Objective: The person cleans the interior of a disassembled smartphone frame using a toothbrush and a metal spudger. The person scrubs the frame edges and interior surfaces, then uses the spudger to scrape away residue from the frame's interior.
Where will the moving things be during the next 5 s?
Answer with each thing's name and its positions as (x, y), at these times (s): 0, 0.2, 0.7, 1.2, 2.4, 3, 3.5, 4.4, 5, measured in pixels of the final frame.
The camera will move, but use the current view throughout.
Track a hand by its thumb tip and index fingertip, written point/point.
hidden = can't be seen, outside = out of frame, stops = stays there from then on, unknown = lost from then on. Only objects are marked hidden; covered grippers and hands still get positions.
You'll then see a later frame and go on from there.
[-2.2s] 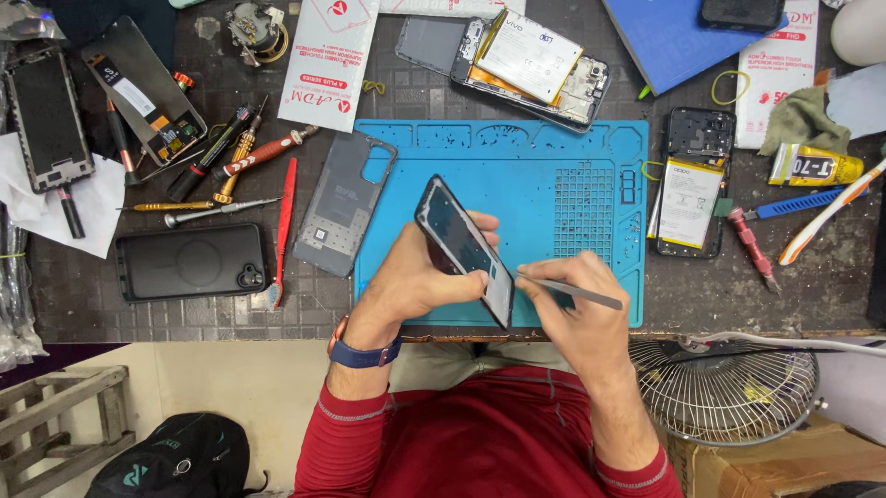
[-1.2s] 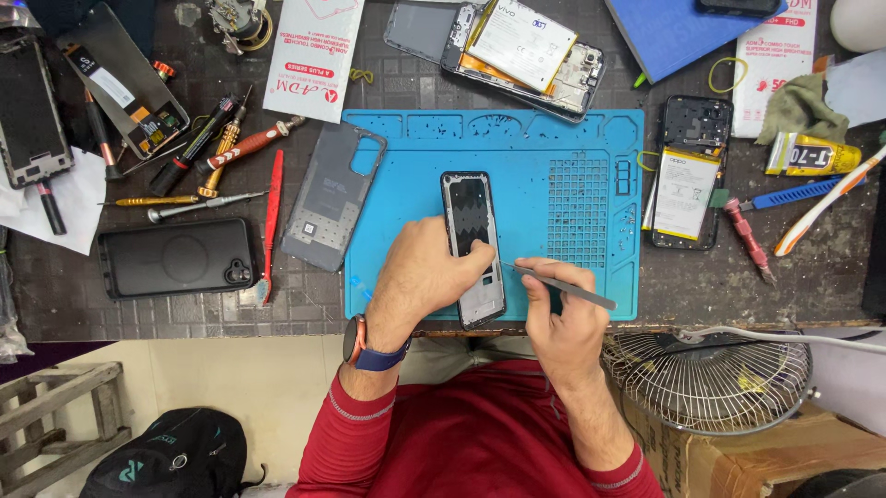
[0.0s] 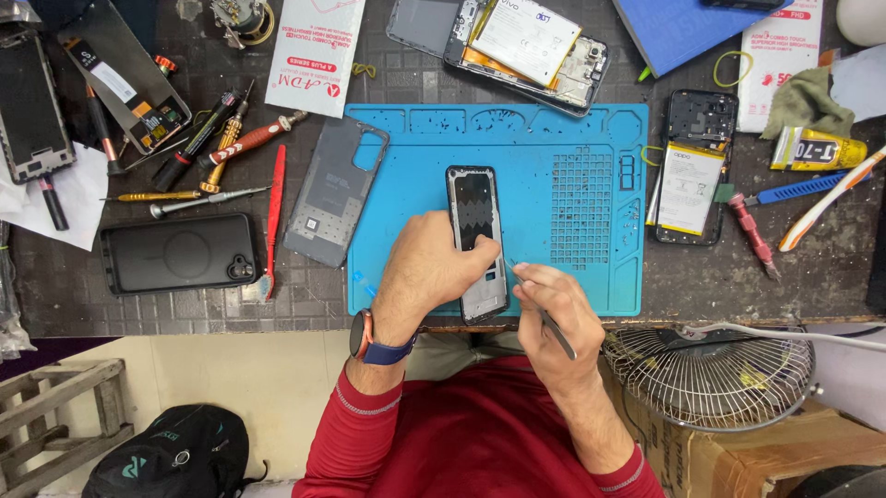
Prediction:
smartphone frame: (476, 243) (475, 245) (477, 246) (475, 245) (475, 245) (475, 244) (476, 241) (466, 243) (461, 260)
metal tweezers-like spudger: (544, 313) (540, 292) (540, 255) (551, 250) (542, 161) (538, 152) (537, 126) (597, 216) (601, 252)
left hand: (486, 240)/(473, 255) (485, 241)/(472, 256) (486, 242)/(470, 253) (485, 242)/(472, 251) (484, 242)/(472, 248) (483, 244)/(471, 252) (484, 240)/(468, 251) (462, 259)/(474, 217) (486, 252)/(487, 224)
right hand: (519, 285)/(531, 285) (517, 270)/(528, 268) (518, 235)/(527, 234) (521, 236)/(533, 235) (516, 171)/(528, 168) (514, 168)/(526, 161) (510, 171)/(517, 163) (577, 218)/(572, 215) (571, 247)/(579, 245)

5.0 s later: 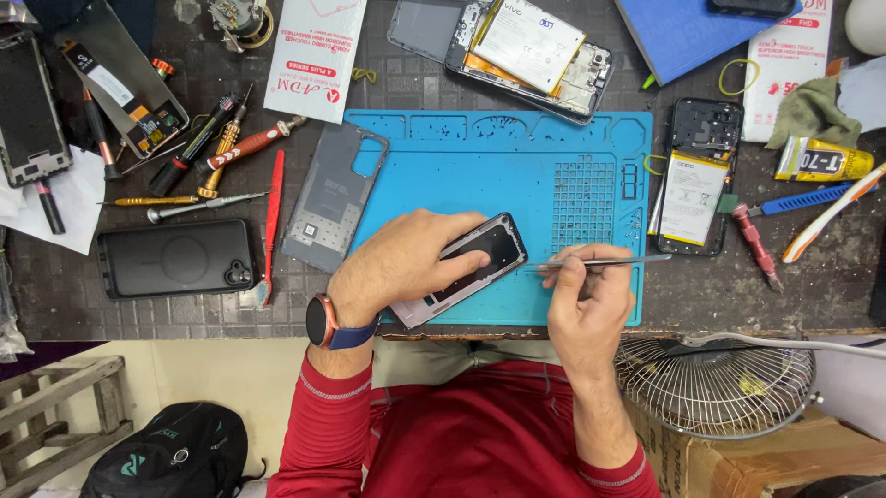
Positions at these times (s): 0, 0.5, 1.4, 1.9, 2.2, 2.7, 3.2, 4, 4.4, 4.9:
smartphone frame: (460, 268) (461, 269) (458, 271) (459, 269) (459, 268) (459, 270) (458, 267) (459, 268) (460, 269) (456, 246)
metal tweezers-like spudger: (601, 261) (597, 261) (598, 258) (591, 263) (571, 272) (586, 286) (565, 299) stops
left hand: (485, 260)/(486, 232) (487, 257)/(489, 225) (487, 262)/(481, 233) (485, 261)/(481, 231) (487, 260)/(481, 230) (487, 260)/(481, 230) (486, 259)/(480, 233) (488, 258)/(480, 227) (487, 257)/(479, 225) (426, 249)/(403, 198)
right hand: (571, 256)/(578, 254) (567, 258)/(572, 256) (569, 252)/(569, 254) (561, 257)/(561, 259) (544, 267)/(549, 266) (555, 268)/(561, 270) (542, 275)/(549, 275) stops

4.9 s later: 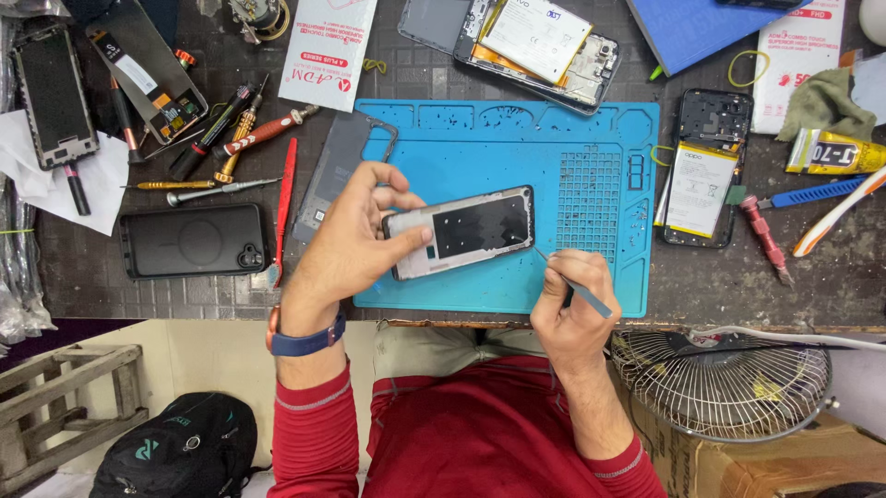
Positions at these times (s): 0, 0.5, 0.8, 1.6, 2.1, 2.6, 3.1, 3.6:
smartphone frame: (460, 232) (498, 200) (462, 189) (459, 193) (459, 192) (461, 192) (463, 192) (466, 211)
metal tweezers-like spudger: (573, 284) (586, 272) (614, 266) (587, 260) (578, 260) (558, 287) (550, 286) (543, 303)
left hand: (430, 234)/(409, 184) (485, 203)/(470, 173) (460, 180)/(456, 156) (460, 178)/(447, 159) (459, 178)/(447, 159) (459, 170)/(449, 158) (460, 166)/(448, 157) (465, 176)/(459, 171)
right hand: (551, 261)/(557, 260) (561, 259)/(565, 260) (585, 256)/(589, 255) (559, 250)/(566, 249) (552, 249)/(556, 251) (532, 265)/(539, 263) (528, 262)/(534, 261) (520, 278)/(525, 274)

